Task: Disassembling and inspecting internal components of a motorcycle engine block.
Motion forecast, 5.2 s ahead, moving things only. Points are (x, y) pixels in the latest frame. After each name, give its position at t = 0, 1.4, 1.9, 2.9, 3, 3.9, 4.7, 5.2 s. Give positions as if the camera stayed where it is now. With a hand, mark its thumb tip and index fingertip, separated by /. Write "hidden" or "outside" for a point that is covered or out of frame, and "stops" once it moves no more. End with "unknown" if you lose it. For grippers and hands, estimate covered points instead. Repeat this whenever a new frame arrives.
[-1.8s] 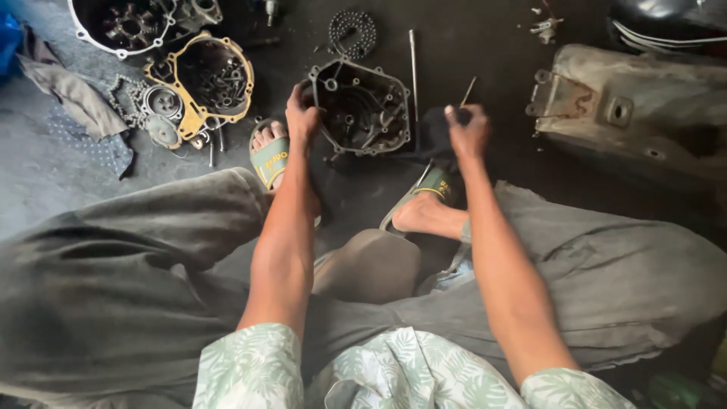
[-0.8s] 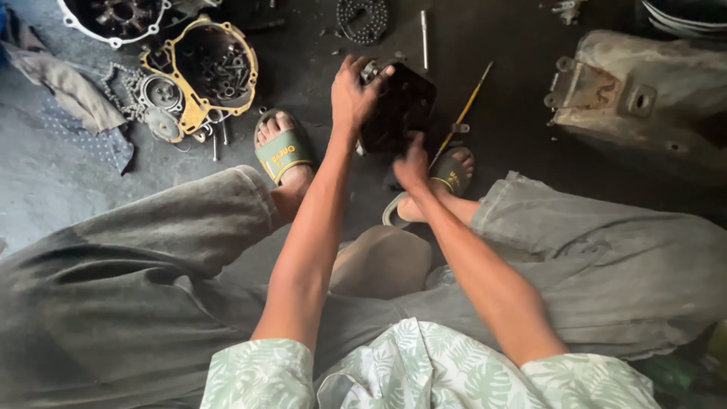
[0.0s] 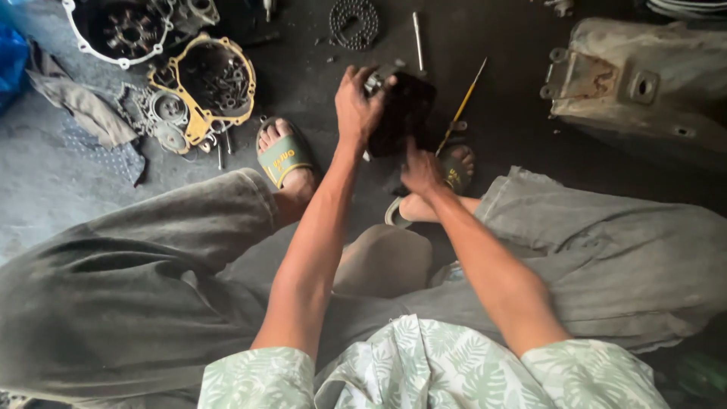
dark metal engine cover: (399, 114) (398, 122) (373, 121) (373, 118) (373, 126) (370, 116) (372, 118) (376, 125)
dark cleaning rag: (404, 150) (406, 152) (401, 132) (376, 142) (397, 135) (378, 134) (361, 147) (383, 121)
left hand: (394, 82)/(377, 70) (377, 85)/(355, 76) (335, 97)/(325, 97) (327, 104)/(319, 107) (326, 102)/(316, 107) (328, 102)/(320, 109) stops
right hand: (404, 165)/(410, 136) (408, 157)/(419, 123) (400, 137)/(403, 122) (384, 133)/(383, 134) (411, 110)/(412, 117) (371, 156)/(370, 153) (356, 160)/(361, 150) (390, 118)/(394, 114)

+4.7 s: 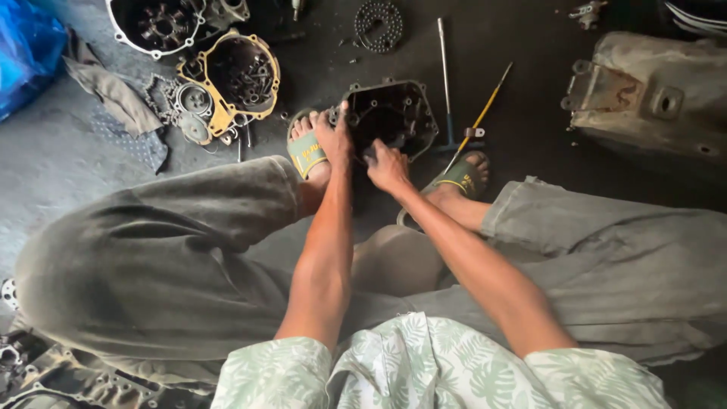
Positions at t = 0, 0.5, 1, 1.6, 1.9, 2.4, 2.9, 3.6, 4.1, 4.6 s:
dark cleaning rag: (376, 149) (399, 125) (374, 129) (371, 130) (377, 128) (372, 133) (425, 97) (378, 117) (381, 125) (366, 131)
right hand: (370, 161)/(375, 152) (406, 122)/(410, 118) (376, 143)/(363, 125) (369, 141)/(370, 119) (372, 140)/(374, 121) (369, 140)/(371, 117) (438, 73)/(455, 77) (376, 143)/(369, 122) (370, 132)/(378, 115) (365, 137)/(359, 130)

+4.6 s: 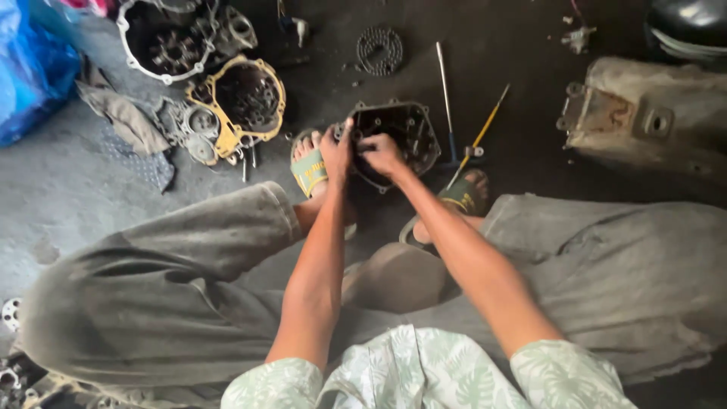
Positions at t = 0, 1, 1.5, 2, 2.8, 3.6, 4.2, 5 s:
dark metal engine cover: (394, 142) (392, 136) (393, 138) (393, 139) (407, 136) (412, 126) (421, 124) (419, 123)
dark cleaning rag: (366, 148) (374, 160) (376, 157) (377, 116) (366, 106) stops
left hand: (350, 119)/(340, 121) (337, 116)/(339, 114) (337, 117)/(338, 119) (337, 115)/(338, 116) (341, 122)/(353, 125) (346, 113)/(350, 108) stops
right hand: (364, 154)/(359, 147) (367, 167)/(366, 160) (381, 170)/(373, 163) (403, 120)/(408, 111) (354, 127)/(353, 108) (348, 127)/(345, 100) (356, 144)/(347, 109) (358, 140)/(348, 92)

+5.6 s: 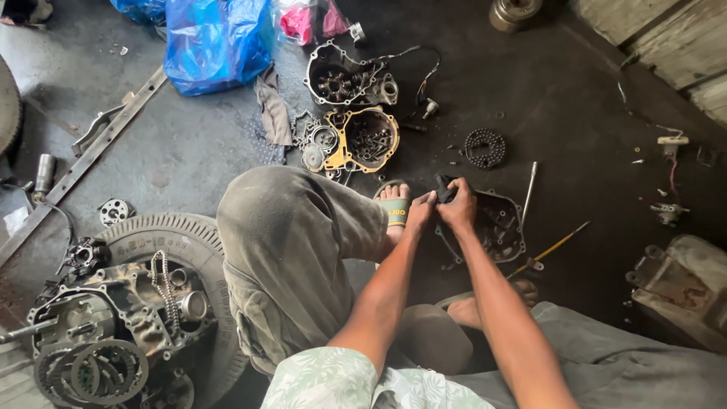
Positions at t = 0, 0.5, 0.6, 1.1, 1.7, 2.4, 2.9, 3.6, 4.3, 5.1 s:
dark metal engine cover: (484, 228) (485, 233) (479, 237) (472, 239) (485, 242) (485, 230) (470, 235) (475, 237) (472, 237) (474, 229)
dark cleaning rag: (446, 189) (450, 194) (443, 198) (485, 215) (442, 203) (448, 198) (555, 201) (468, 199) (490, 233) (531, 249)
left hand: (434, 191)/(435, 192) (434, 196)/(434, 195) (429, 194)/(431, 204) (440, 203)/(444, 199) (438, 220)/(443, 209) (450, 215)/(445, 197) (440, 213)/(431, 190) (439, 224)/(438, 201) (438, 216)/(431, 190) (451, 205)/(431, 185)
right hand: (439, 196)/(453, 185) (436, 206)/(453, 185) (439, 202)/(455, 192) (477, 199)/(483, 190) (456, 226)/(451, 214) (459, 201)/(454, 198) (578, 195)/(566, 185) (455, 201)/(464, 210) (509, 213)/(511, 222) (569, 237)/(564, 242)

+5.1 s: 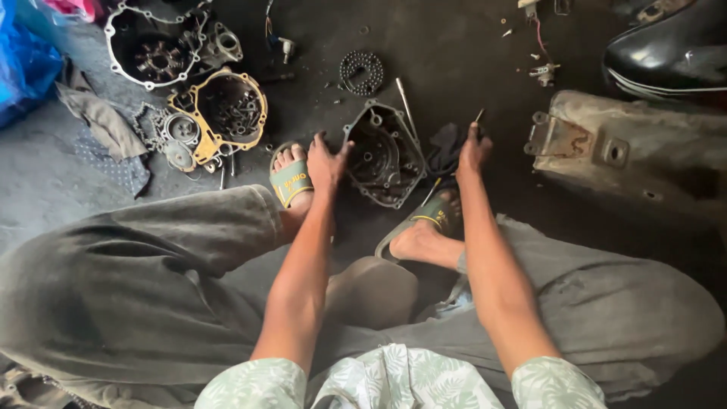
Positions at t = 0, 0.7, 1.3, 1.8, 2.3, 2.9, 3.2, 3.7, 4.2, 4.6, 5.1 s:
dark cleaning rag: (446, 148) (436, 139) (408, 181) (402, 188) (400, 178) (402, 186) (404, 185) (422, 166) (418, 166) (406, 203) (425, 168)
left hand: (351, 142)/(322, 130) (364, 137)/(365, 117) (380, 138)/(382, 123) (367, 134)/(367, 120) (350, 136)/(342, 108) (346, 143)/(324, 123) (351, 150)/(328, 128) (350, 152)/(328, 132) stops
right hand: (474, 121)/(472, 126) (428, 139)/(451, 124) (404, 196)/(413, 159) (392, 208)/(404, 174) (384, 207)/(398, 164) (390, 187)/(391, 180) (395, 186)/(408, 169) (441, 152)/(436, 155) (415, 203)/(406, 183) (405, 192)/(406, 182) (417, 194)/(413, 174)

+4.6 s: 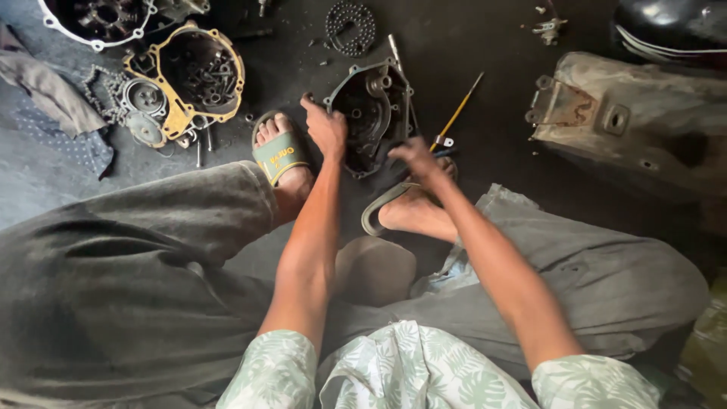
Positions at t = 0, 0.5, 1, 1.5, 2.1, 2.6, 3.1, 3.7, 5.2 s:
dark cleaning rag: (394, 168) (417, 131) (400, 120) (387, 99) (376, 120) (465, 78) (406, 82) (402, 101) (407, 98)
left hand: (331, 114)/(306, 94) (333, 116)/(310, 95) (335, 119)/(311, 99) (339, 121)/(313, 100) stops
right hand: (394, 156)/(394, 146) (408, 158)/(404, 137) (399, 111)/(404, 103) (397, 132)/(388, 120) (378, 141)/(375, 126) (467, 66)/(479, 65) (383, 131)/(386, 117) (369, 156)/(376, 144) (371, 156)/(375, 141)

